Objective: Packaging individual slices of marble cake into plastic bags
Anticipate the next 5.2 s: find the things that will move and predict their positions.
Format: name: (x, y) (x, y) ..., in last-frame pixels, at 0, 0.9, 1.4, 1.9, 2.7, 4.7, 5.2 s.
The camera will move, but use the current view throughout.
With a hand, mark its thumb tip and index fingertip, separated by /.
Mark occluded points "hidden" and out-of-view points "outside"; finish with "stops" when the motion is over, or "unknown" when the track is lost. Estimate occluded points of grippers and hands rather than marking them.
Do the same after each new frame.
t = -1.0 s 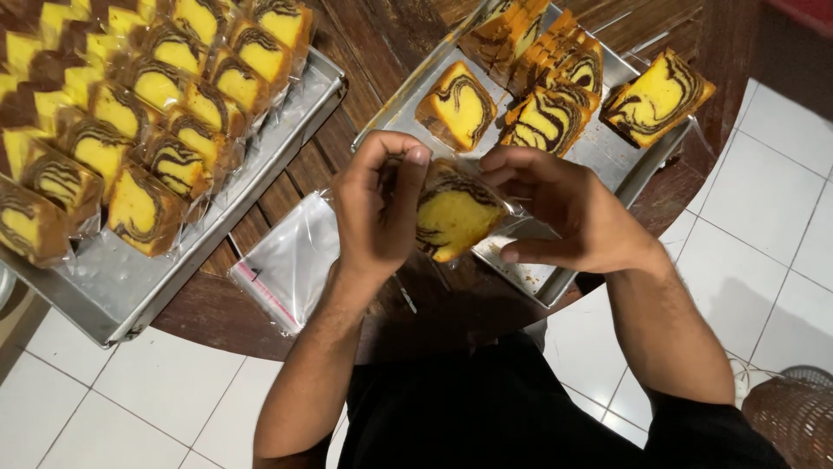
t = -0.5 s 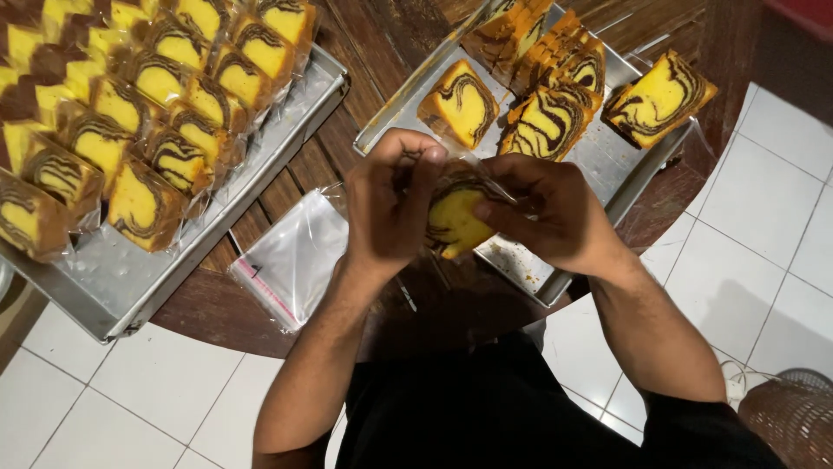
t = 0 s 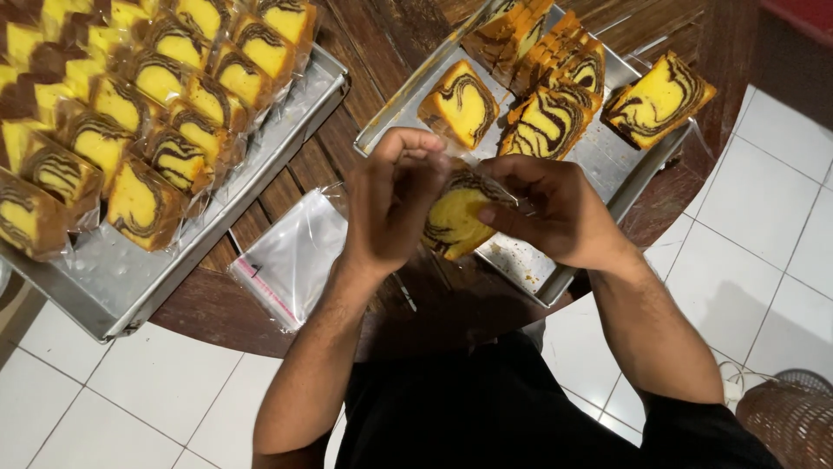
marble cake slice in a clear bag: (459, 214) (414, 223) (454, 251) (399, 217) (101, 242) (113, 238) (113, 238)
stack of clear plastic bags: (294, 258) (294, 258) (294, 258) (294, 258) (294, 258) (294, 258) (314, 251)
left hand: (448, 163)/(442, 152) (425, 172)/(443, 172) (463, 190)/(514, 218) (340, 242)/(399, 195) (93, 296)/(47, 282) (328, 154)/(505, 83) (326, 269)/(250, 223)
right hand: (475, 214)/(463, 178) (502, 260)/(480, 166) (471, 243)/(453, 223) (399, 210)/(399, 194) (105, 228)/(73, 190) unknown

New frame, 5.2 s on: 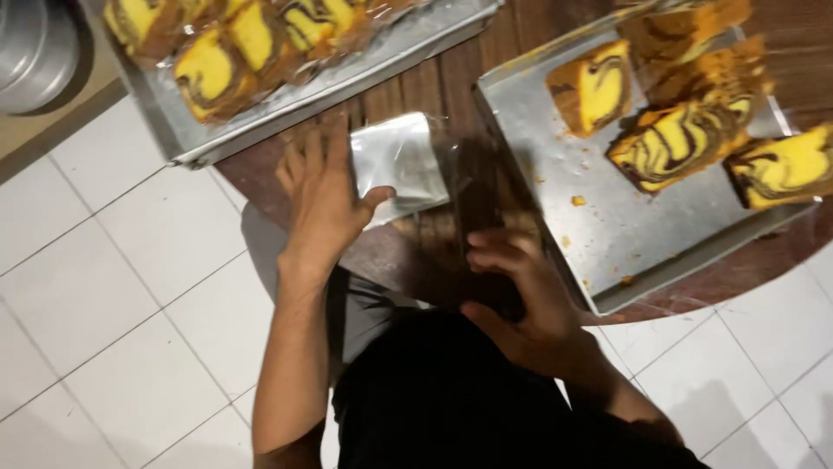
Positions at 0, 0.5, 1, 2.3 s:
stack of clear plastic bags: (391, 169) (406, 211) (429, 216) (491, 253)
left hand: (395, 192)/(347, 113) (389, 188)/(385, 170) (408, 200)/(411, 180) (420, 216)/(426, 216)
right hand: (469, 299)/(480, 250) (472, 197)/(480, 176) (467, 213)/(496, 167) (573, 231)/(582, 247)

